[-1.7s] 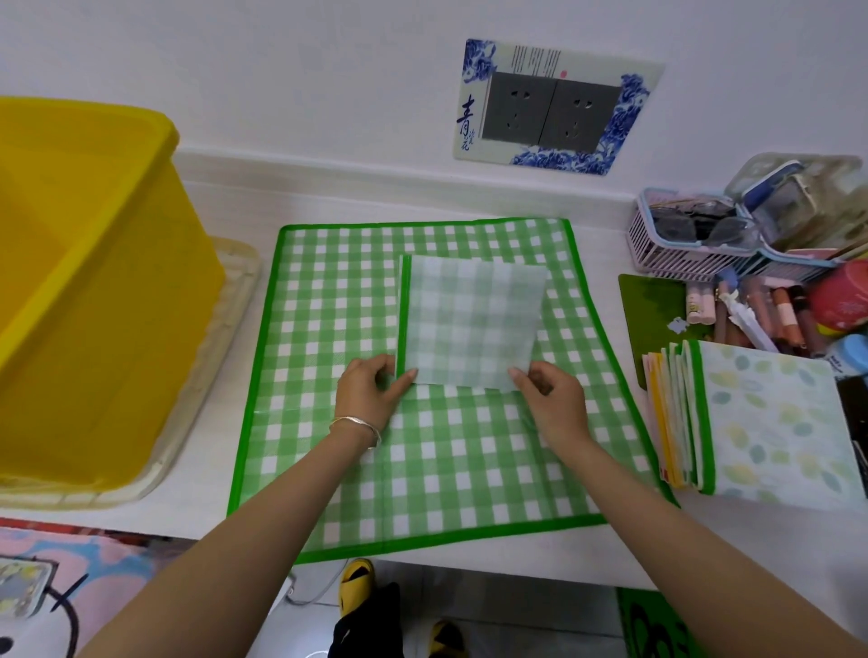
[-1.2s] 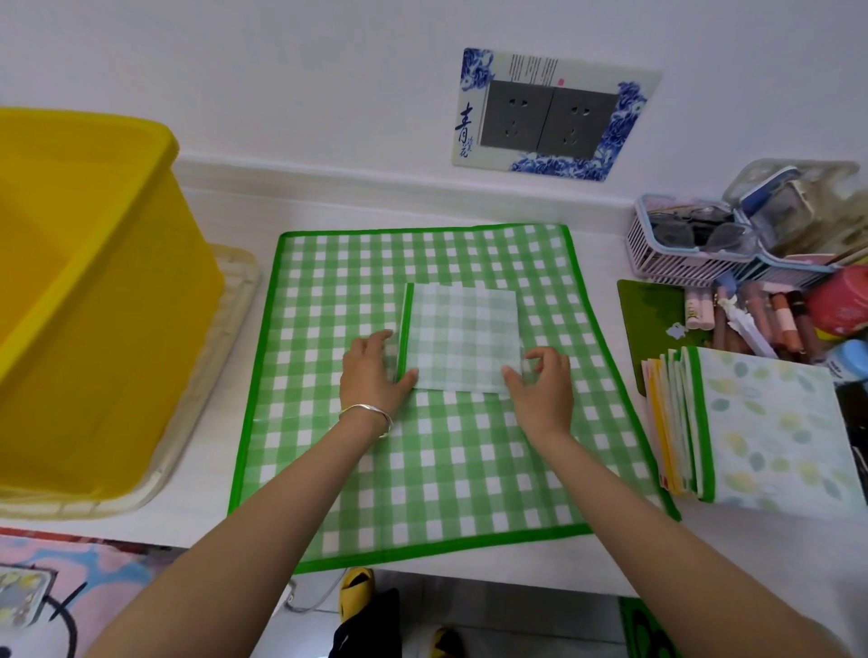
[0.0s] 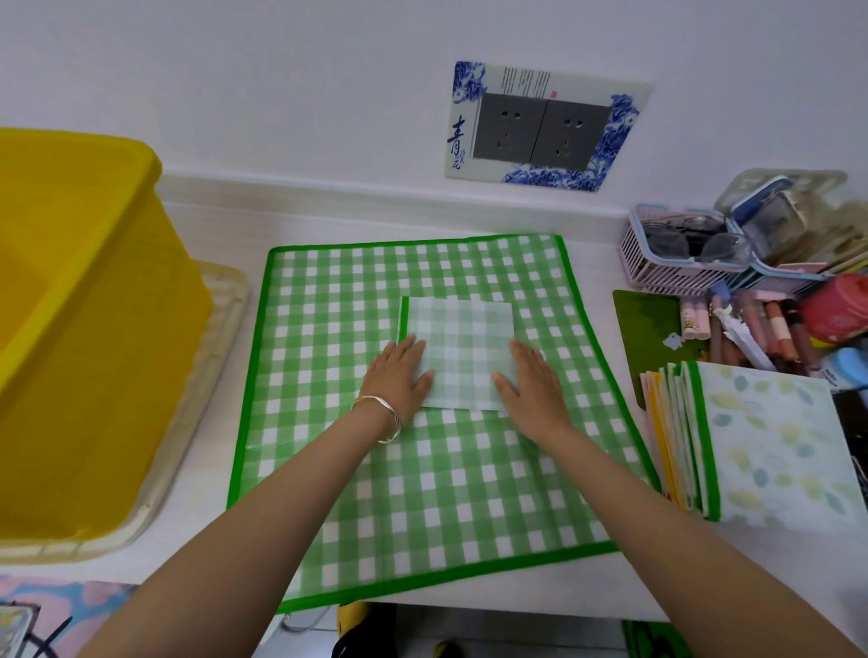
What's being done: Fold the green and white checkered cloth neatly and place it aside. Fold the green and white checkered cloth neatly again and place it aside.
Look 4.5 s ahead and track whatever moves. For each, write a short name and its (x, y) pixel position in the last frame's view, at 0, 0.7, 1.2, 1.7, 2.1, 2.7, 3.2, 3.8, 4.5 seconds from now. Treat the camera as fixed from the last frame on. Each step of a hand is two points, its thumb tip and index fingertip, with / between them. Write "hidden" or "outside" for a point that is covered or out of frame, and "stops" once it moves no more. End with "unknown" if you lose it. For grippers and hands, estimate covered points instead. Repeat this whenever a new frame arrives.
pale green checkered cloth: (457, 353) (467, 367) (670, 374) (799, 444) (779, 448) (782, 441) stops
green and white checkered cloth: (434, 421) (434, 421) (434, 421) (434, 421) (434, 421) (434, 421) (437, 406) (449, 401) (446, 398)
left hand: (430, 368)/(420, 334) (432, 346)/(405, 326) (595, 326)/(582, 323) (717, 405)/(694, 395) (701, 409)/(688, 408) (564, 404)/(550, 397) (461, 547)/(452, 460) (445, 571)/(437, 452) (429, 521)/(426, 510)
right hand: (495, 370)/(512, 337) (486, 344)/(491, 332) (706, 354)/(700, 332) (829, 415)/(842, 395) (795, 420)/(819, 407) (727, 368)/(742, 338) (495, 498)/(490, 464) (472, 565)/(462, 514) (478, 530)/(475, 524)

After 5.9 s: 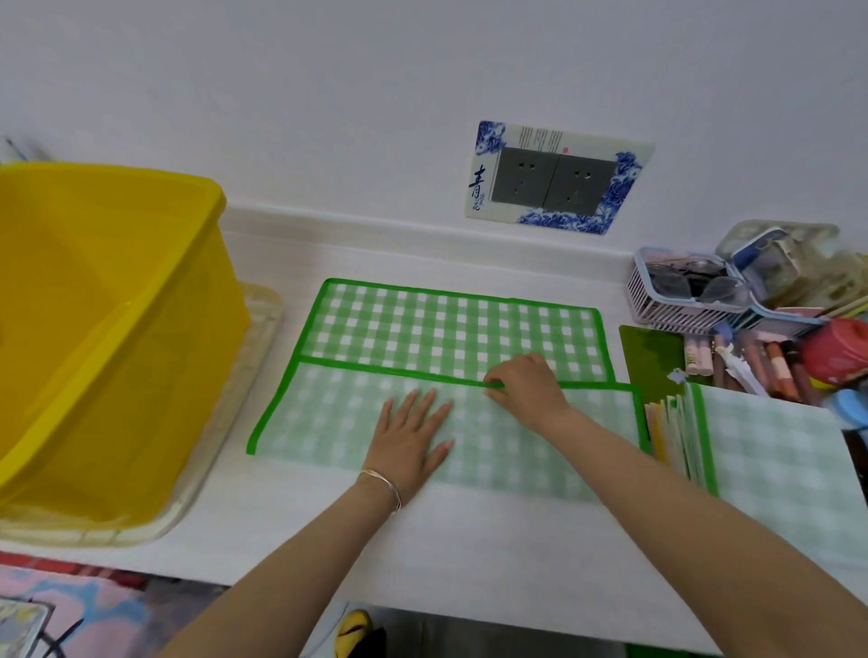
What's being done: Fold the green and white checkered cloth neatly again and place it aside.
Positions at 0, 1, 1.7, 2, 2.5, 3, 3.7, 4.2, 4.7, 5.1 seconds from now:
left hand: (448, 432)/(439, 426) (443, 425)/(441, 386) (445, 433)/(444, 392) (445, 432)/(442, 391) (447, 433)/(446, 392) (442, 430)/(445, 392) (442, 431)/(444, 392) (378, 423)/(377, 385) (331, 420)/(319, 379) (430, 473)/(431, 417)
right hand: (484, 385)/(485, 378) (527, 426)/(530, 392) (532, 389)/(539, 386) (530, 382)/(538, 386) (525, 383)/(532, 369) (505, 420)/(506, 389) (486, 402)/(489, 375) (466, 410)/(466, 378) (465, 410)/(467, 381) (501, 474)/(486, 434)

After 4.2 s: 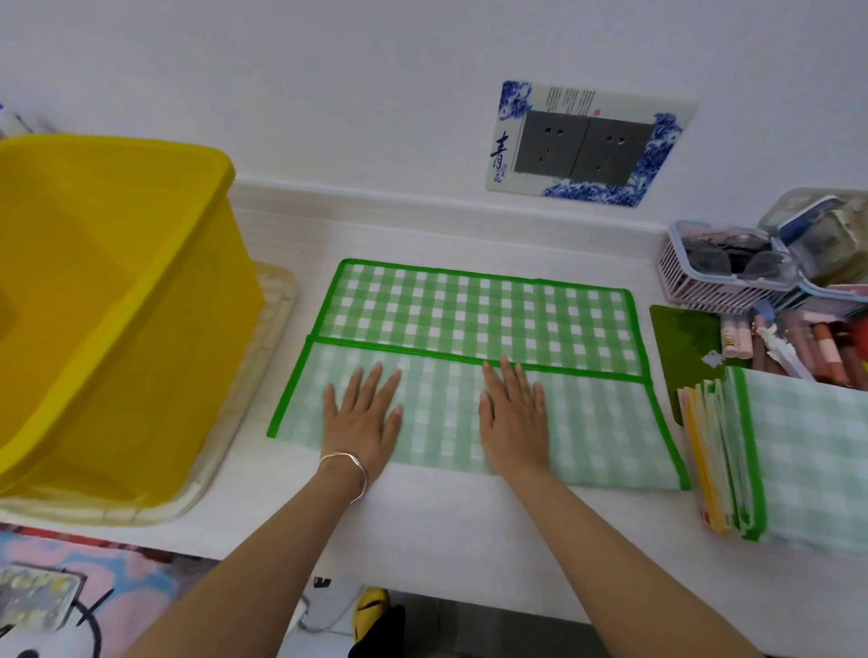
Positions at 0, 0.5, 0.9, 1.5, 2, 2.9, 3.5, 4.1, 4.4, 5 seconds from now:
green and white checkered cloth: (477, 355) (479, 357) (480, 356) (480, 363) (481, 365) (474, 376) (474, 365) stops
left hand: (398, 406)/(396, 368) (350, 402)/(337, 361) (452, 458)/(453, 400) (453, 475)/(448, 406) (437, 444)/(439, 407) (450, 346)/(442, 315) (471, 377)/(462, 345) (447, 370)/(438, 360) (461, 375)/(440, 352) (465, 375)/(444, 335)
right hand: (489, 394)/(489, 361) (488, 394)/(489, 364) (526, 461)/(510, 419) (575, 486)/(536, 456) (568, 443)/(555, 451) (554, 351)/(549, 340) (546, 335)/(537, 322) (466, 356)/(468, 345) (493, 363)/(497, 343) (592, 364)/(603, 341)

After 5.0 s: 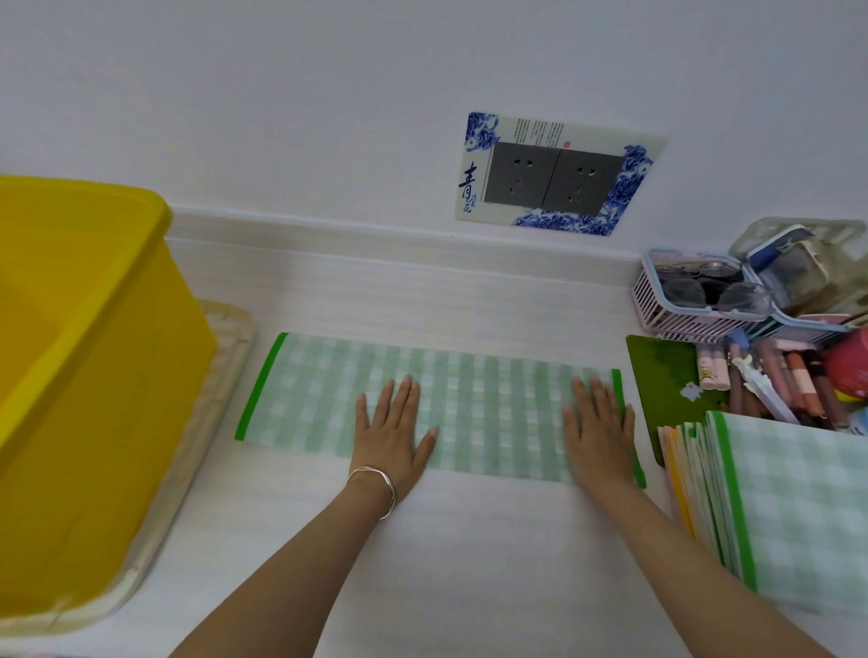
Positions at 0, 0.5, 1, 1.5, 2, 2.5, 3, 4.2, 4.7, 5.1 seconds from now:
green and white checkered cloth: (445, 410) (447, 411) (446, 412) (445, 411) (421, 429) (447, 459) (446, 460) (451, 461) (456, 449) (457, 407)
left hand: (435, 427)/(413, 378) (418, 422)/(413, 378) (359, 414)/(355, 373) (377, 399)/(383, 363) (377, 452)/(383, 407) (409, 562)/(426, 483) outside/(405, 513) (360, 589)/(405, 517) (379, 522)/(399, 493) (396, 479)/(382, 488)
right hand: (570, 404)/(579, 376) (445, 405)/(448, 378) (442, 405)/(448, 374) (430, 420)/(431, 392) (451, 472)/(442, 466) (525, 492)/(506, 454) (543, 568)/(495, 526) (512, 544)/(482, 508) (518, 525)/(501, 505) (508, 474)/(523, 485)

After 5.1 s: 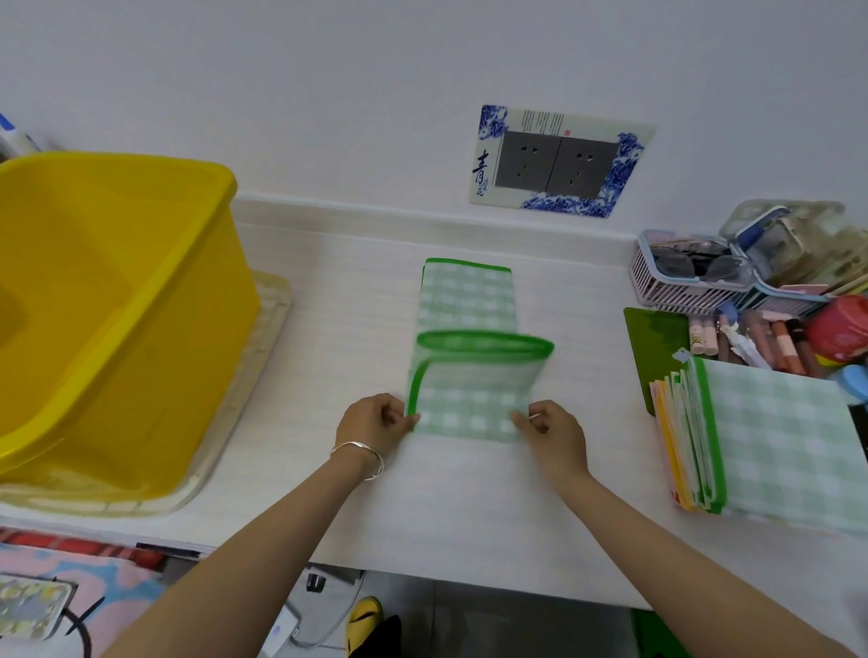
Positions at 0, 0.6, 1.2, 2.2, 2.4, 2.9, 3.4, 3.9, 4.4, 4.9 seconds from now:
green and white checkered cloth: (469, 355) (469, 343) (469, 342) (469, 353) (464, 389) (490, 444) (489, 438) (498, 383) (485, 378) (480, 376)
left hand: (416, 416)/(403, 421) (448, 409)/(445, 374) (461, 422)/(444, 372) (440, 450)/(439, 392) (387, 441)/(457, 408) (425, 519)/(466, 459) (408, 472)/(450, 434) (436, 421)/(427, 425) (439, 405)/(413, 381) (456, 401)/(439, 361)
right hand: (514, 415)/(526, 424) (482, 408)/(492, 386) (505, 420)/(513, 379) (535, 436)/(524, 423) (545, 474)/(531, 457) (524, 525)/(502, 466) (544, 480)/(525, 442) (537, 428)/(543, 439) (530, 403)/(549, 412) (503, 399)/(528, 376)

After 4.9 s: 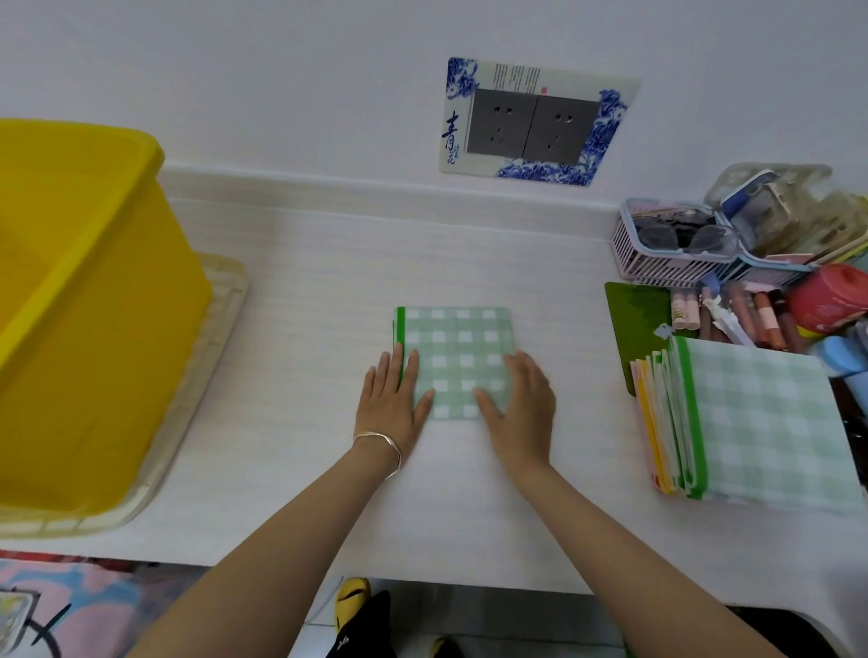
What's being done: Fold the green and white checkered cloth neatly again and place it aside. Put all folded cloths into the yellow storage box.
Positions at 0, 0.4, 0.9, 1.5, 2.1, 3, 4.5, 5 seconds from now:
green and white checkered cloth: (454, 362) (454, 360) (453, 360) (460, 373) (606, 354) (773, 424) (744, 433) (696, 407)
stack of folded cloths: (746, 430) (746, 430) (746, 430) (746, 430) (746, 430) (746, 430) (732, 451) (687, 425)
left hand: (429, 391)/(411, 347) (423, 379)/(405, 344) (418, 378)/(407, 343) (402, 343)/(395, 331) (534, 297)/(533, 307) (696, 374)/(682, 376) (699, 375)/(702, 425) (662, 342)/(645, 397)
right hand: (479, 386)/(506, 360) (431, 381)/(436, 346) (480, 377)/(496, 340) (485, 339)/(486, 343) (649, 318)/(650, 311) (805, 386)/(813, 376) (785, 401)/(747, 414) (751, 368)/(704, 381)

